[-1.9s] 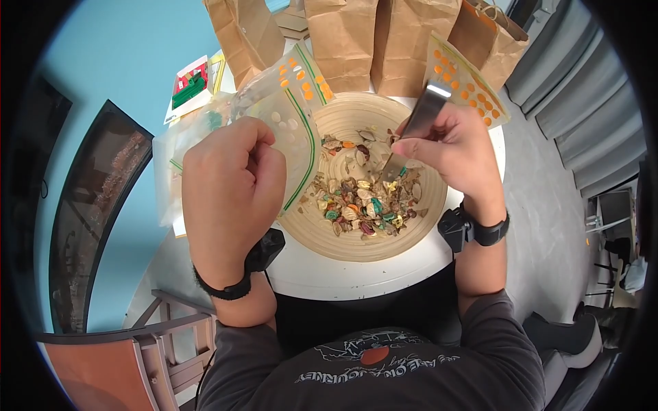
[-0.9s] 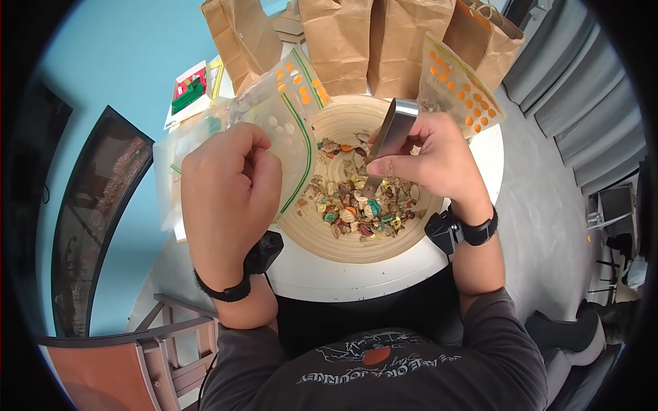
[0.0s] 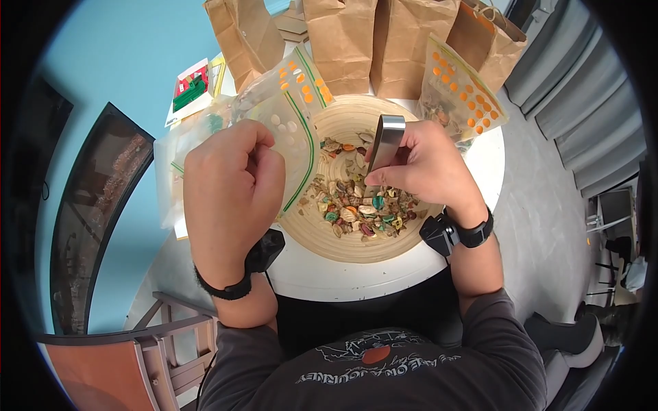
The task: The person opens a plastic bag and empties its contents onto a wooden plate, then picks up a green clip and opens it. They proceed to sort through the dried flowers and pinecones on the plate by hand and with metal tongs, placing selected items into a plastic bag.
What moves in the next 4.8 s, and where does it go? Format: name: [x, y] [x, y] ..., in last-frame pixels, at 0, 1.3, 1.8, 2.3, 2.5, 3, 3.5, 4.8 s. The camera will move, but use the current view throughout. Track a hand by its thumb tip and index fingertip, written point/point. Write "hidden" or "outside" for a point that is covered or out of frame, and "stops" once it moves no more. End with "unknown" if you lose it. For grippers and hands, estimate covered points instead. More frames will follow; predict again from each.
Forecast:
metal tongs: [382, 151] [398, 141] [387, 141] [385, 139] [386, 138] [382, 141] [379, 144] [374, 146]
clear zip bag with white dots: [283, 143] [286, 145] [289, 144] [292, 146] [295, 146] [301, 148] stops
left hand: [265, 151]/[265, 151] [268, 156]/[268, 153] [275, 155]/[273, 153] [282, 156]/[278, 155] [278, 151]/[280, 150] [290, 154]/[291, 150] stops
right hand: [375, 179]/[375, 163] [381, 162]/[398, 151] [373, 168]/[393, 157] [370, 167]/[385, 155] [370, 168]/[384, 156] [371, 172]/[386, 159] [371, 173]/[384, 161] [365, 174]/[379, 159]

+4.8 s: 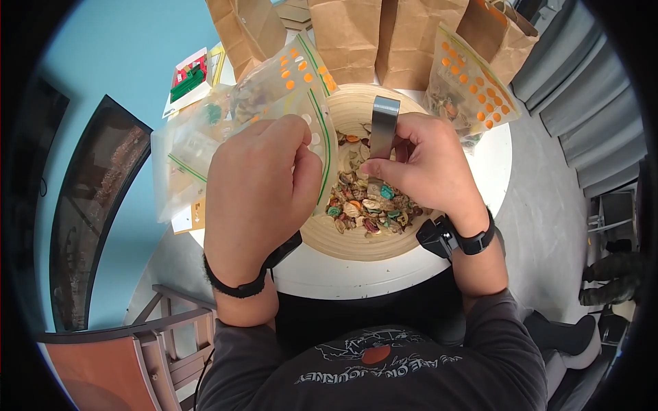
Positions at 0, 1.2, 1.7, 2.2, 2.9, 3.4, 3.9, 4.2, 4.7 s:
metal tongs: [381, 138] [390, 136] [410, 121] [395, 117] [427, 108] [433, 88] [370, 110] [369, 111] [376, 113]
clear zip bag with white dots: [307, 140] [305, 139] [305, 140] [307, 140] [307, 141] [291, 138] [267, 140] [261, 142] [269, 141]
left hand: [295, 147]/[297, 143] [293, 146]/[295, 141] [292, 148]/[294, 141] [302, 154]/[296, 153] [303, 154]/[295, 154] [280, 148]/[276, 149] [243, 152]/[241, 156] [233, 156]/[233, 159] [246, 153]/[245, 156]
right hand: [371, 167]/[386, 152] [374, 165]/[391, 152] [383, 146]/[395, 138] [376, 137]/[395, 131] [400, 123]/[408, 118] [408, 90]/[415, 72] [356, 129]/[360, 110] [355, 130]/[358, 113] [362, 129]/[374, 127]

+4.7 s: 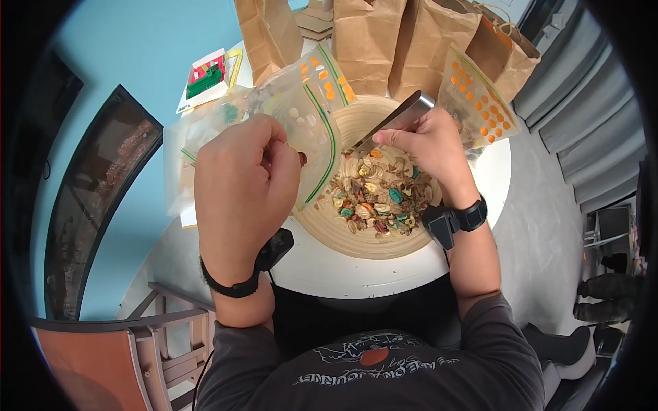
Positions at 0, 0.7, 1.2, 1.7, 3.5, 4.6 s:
metal tongs: [391, 123] [440, 118] [444, 131] [438, 138] [431, 140] [434, 131]
clear zip bag with white dots: [302, 138] [314, 138] [314, 137] [318, 136] [321, 133] [317, 139]
left hand: [280, 147]/[278, 150] [295, 151]/[292, 150] [296, 146]/[294, 147] [301, 146]/[299, 146] [304, 143]/[303, 142] [305, 150]/[302, 148]
right hand: [378, 137]/[388, 136] [432, 124]/[435, 109] [434, 143]/[450, 142] [426, 155]/[451, 155] [418, 158]/[434, 156] [421, 139]/[436, 138]

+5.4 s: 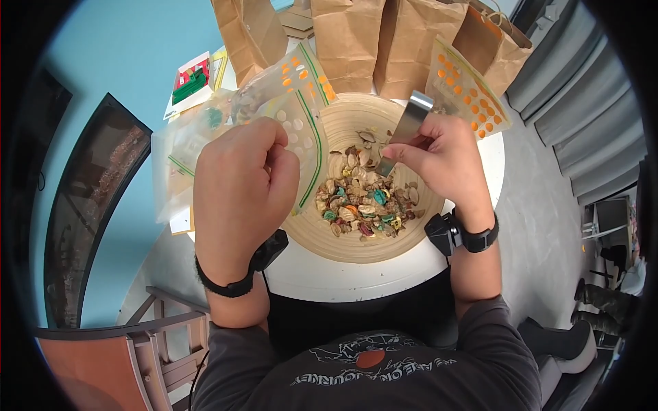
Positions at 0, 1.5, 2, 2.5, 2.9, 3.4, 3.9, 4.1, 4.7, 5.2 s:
metal tongs: [405, 132] [399, 132] [399, 131] [399, 132] [439, 114] [432, 127] [409, 141] [398, 148] [397, 146] [410, 133]
large teal dried flower piece: [378, 196] [378, 196] [378, 196] [378, 196] [378, 196] [378, 196] [378, 196] [378, 196] [366, 195] [312, 168]
right hand: [390, 152]/[402, 148] [384, 152]/[400, 145] [383, 150]/[401, 146] [382, 154]/[398, 149] [437, 121]/[438, 115] [413, 146]/[430, 140] [390, 166]/[412, 161] [384, 169]/[409, 164] [381, 168]/[400, 166] [395, 145]/[404, 131]

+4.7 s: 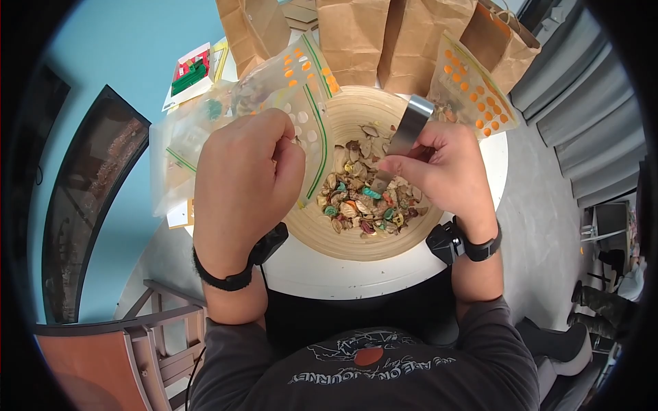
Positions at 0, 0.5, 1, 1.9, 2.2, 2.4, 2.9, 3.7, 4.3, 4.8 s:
metal tongs: [402, 142] [419, 129] [383, 149] [374, 148] [375, 149] [374, 151] [391, 164] [420, 136] [412, 138] [388, 135]
clear zip bag with white dots: [297, 136] [300, 138] [298, 137] [308, 147] [307, 145] [305, 144] [306, 140] [305, 140] [303, 140] [295, 142]
large teal dried flower piece: [371, 192] [315, 164] hidden hidden hidden hidden hidden hidden hidden hidden
left hand: [287, 147]/[282, 145] [292, 149]/[287, 149] [280, 141]/[280, 141] [307, 153]/[300, 152] [302, 154]/[299, 149] [299, 152]/[295, 147] [304, 152]/[294, 155] [303, 151]/[292, 156] [302, 148]/[291, 153] [284, 138]/[280, 142]
right hand: [385, 164]/[404, 162] [403, 141]/[413, 127] [368, 173]/[389, 163] [357, 176]/[381, 170] [359, 175]/[382, 169] [359, 178]/[382, 171] [373, 195]/[370, 164] [389, 151]/[395, 130] [380, 157]/[386, 140] [367, 149]/[369, 133]

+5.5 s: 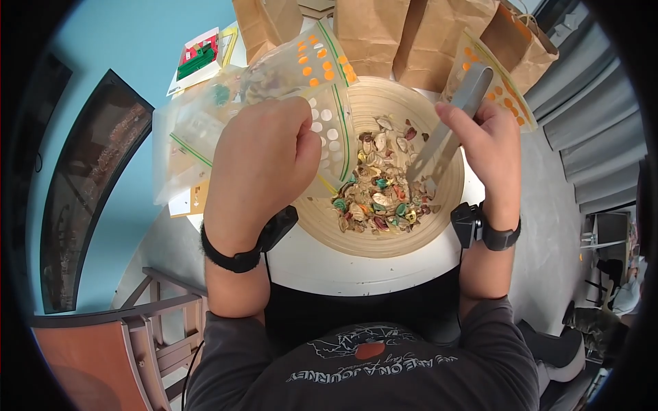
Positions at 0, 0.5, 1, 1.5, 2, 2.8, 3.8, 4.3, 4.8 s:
metal tongs: [450, 123] [441, 141] [464, 105] [450, 109] [434, 105] [436, 96] [447, 93] [436, 97] [447, 107]
left hand: [307, 131]/[294, 136] [292, 122]/[288, 126] [281, 120]/[277, 123] [277, 117]/[279, 118] [288, 121]/[284, 124] [289, 125]/[286, 124] [287, 125]/[279, 129] [287, 127]/[280, 133] [277, 124]/[277, 127]
right hand: [445, 103]/[458, 124] [435, 126]/[455, 136] [450, 100]/[464, 110] [428, 106]/[451, 114] [417, 110]/[436, 116] [415, 107]/[428, 106] [430, 96]/[438, 93] [418, 107]/[424, 107] [436, 102]/[446, 107]

